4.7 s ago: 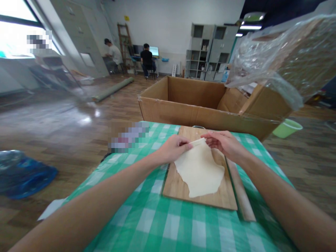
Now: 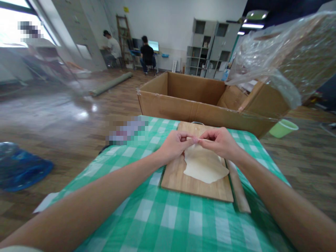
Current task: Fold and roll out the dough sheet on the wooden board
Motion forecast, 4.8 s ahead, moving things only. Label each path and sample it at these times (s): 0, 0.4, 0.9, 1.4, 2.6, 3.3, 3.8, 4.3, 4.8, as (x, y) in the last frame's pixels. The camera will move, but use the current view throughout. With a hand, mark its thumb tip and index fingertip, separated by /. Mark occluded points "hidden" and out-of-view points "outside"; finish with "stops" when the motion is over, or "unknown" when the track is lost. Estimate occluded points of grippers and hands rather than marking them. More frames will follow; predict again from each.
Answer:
pale dough sheet: (204, 164) (204, 164) (201, 160) (198, 166) (197, 164) (200, 163) (196, 158) (199, 157) (196, 164)
left hand: (199, 140)/(198, 142) (197, 140)/(197, 142) (198, 135)/(198, 135) (202, 139)/(202, 148) (198, 139)/(196, 148) (198, 142)/(196, 149) (193, 139)/(191, 142) (196, 136)/(196, 143) (194, 137)/(193, 146)
right hand: (197, 142)/(199, 145) (197, 142)/(199, 148) (198, 137)/(197, 143) (196, 137)/(199, 144) (197, 136)/(201, 145) (197, 141)/(198, 140) (198, 135)/(201, 140) (198, 135)/(198, 140) (193, 139)/(197, 147)

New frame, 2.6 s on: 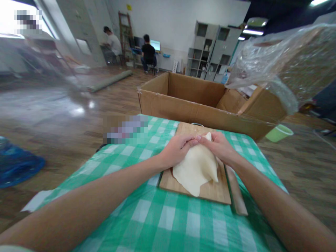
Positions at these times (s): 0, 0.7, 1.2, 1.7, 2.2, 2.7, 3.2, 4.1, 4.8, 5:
pale dough sheet: (196, 166) (199, 164) (195, 160) (198, 159) (195, 165) (194, 169) (193, 168) (192, 164) (190, 149) (192, 149)
left hand: (197, 141)/(195, 149) (198, 143)/(195, 150) (193, 140)/(191, 143) (196, 138)/(195, 145) (194, 139)/(192, 148) (191, 139)/(186, 148) (195, 139)/(192, 148) (193, 137)/(190, 144) (184, 129)/(183, 134) (184, 127)/(184, 132)
right hand: (197, 138)/(200, 146) (197, 142)/(198, 142) (198, 136)/(201, 141) (198, 136)/(197, 141) (193, 140)/(196, 148) (192, 140)/(198, 150) (194, 138)/(196, 148) (192, 139)/(192, 149) (207, 159)/(199, 149) (213, 159)/(201, 148)

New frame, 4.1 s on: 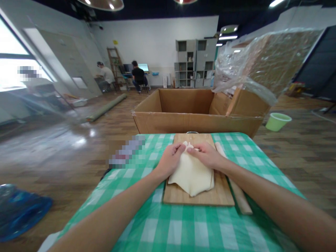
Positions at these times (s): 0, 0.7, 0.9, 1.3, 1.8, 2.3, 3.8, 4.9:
pale dough sheet: (192, 172) (188, 158) (190, 158) (186, 161) (188, 161) (197, 155) (198, 160) (198, 164)
left hand: (188, 146)/(188, 153) (178, 140)/(179, 145) (178, 139)/(179, 143) (178, 143)/(178, 146) (181, 144)/(179, 137) (203, 184)/(207, 172) (187, 145)/(189, 147) (191, 156)/(195, 148)
right hand: (187, 148)/(190, 157) (204, 164)/(196, 156) (209, 164)/(197, 155) (209, 166)/(193, 152) (193, 154)/(197, 152) (210, 160)/(215, 159) (199, 143)/(197, 143) (198, 152)/(191, 144)

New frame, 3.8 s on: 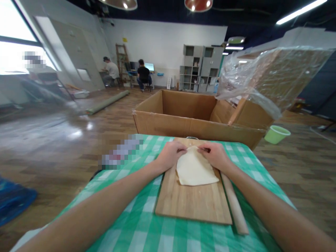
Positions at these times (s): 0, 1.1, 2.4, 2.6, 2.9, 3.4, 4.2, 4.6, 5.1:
pale dough sheet: (195, 169) (195, 173) (196, 177) (195, 174) (193, 172) (195, 183) (194, 170) stops
left hand: (186, 151)/(188, 153) (189, 163)/(194, 155) (188, 159)/(184, 161) (187, 155)/(185, 159) (184, 153)/(184, 155) (193, 157)/(194, 157) (184, 154)/(184, 156) (183, 156)/(184, 157) (180, 157)/(183, 158)
right hand: (198, 150)/(196, 150) (197, 160)/(190, 150) (194, 159)/(199, 161) (195, 157)/(199, 159) (199, 156)/(202, 160) (196, 163)/(199, 166) (200, 152)/(202, 155) (203, 155)/(200, 153) (205, 158)/(198, 159)

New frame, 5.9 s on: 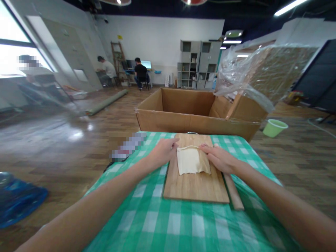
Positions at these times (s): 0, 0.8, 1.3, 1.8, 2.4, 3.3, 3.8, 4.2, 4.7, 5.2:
pale dough sheet: (193, 160) (194, 161) (194, 163) (194, 164) (192, 162) (191, 163) (189, 167) (188, 174) (191, 173) (193, 178)
left hand: (176, 147)/(180, 145) (186, 152)/(189, 145) (186, 153)/(193, 149) (190, 159)/(193, 150) (188, 160)/(192, 152) (182, 150)/(181, 148) (185, 150)/(185, 147) (189, 154)/(188, 149) (190, 150)/(186, 145) (194, 155)/(193, 158)
right hand: (206, 154)/(198, 148) (204, 151)/(201, 152) (201, 152)/(191, 149) (199, 160)/(190, 149) (196, 161)/(190, 150) (202, 152)/(204, 153) (198, 151)/(199, 155) (194, 159)/(199, 161) (193, 156)/(200, 165) (190, 157)/(197, 166)

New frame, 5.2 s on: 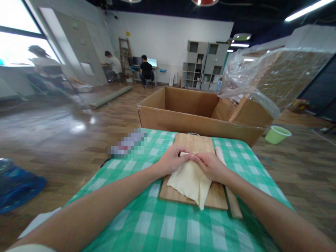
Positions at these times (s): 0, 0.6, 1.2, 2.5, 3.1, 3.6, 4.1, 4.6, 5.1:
pale dough sheet: (191, 180) (188, 168) (192, 170) (198, 155) (197, 156) (193, 161) (193, 166) (193, 175) (194, 175)
left hand: (194, 157)/(192, 160) (186, 143)/(188, 149) (191, 150)/(190, 157) (194, 154)/(194, 150) (196, 160)/(198, 153) (185, 146)/(183, 152) (188, 152)/(187, 150) (190, 158)/(190, 162) (188, 161)/(187, 163)
right hand: (190, 158)/(196, 168) (197, 151)/(203, 164) (196, 151)/(203, 163) (206, 140)/(203, 143) (203, 143)/(198, 148) (200, 148)/(199, 151) (201, 150)/(198, 152) (196, 157)/(194, 160) (201, 160)/(199, 162)

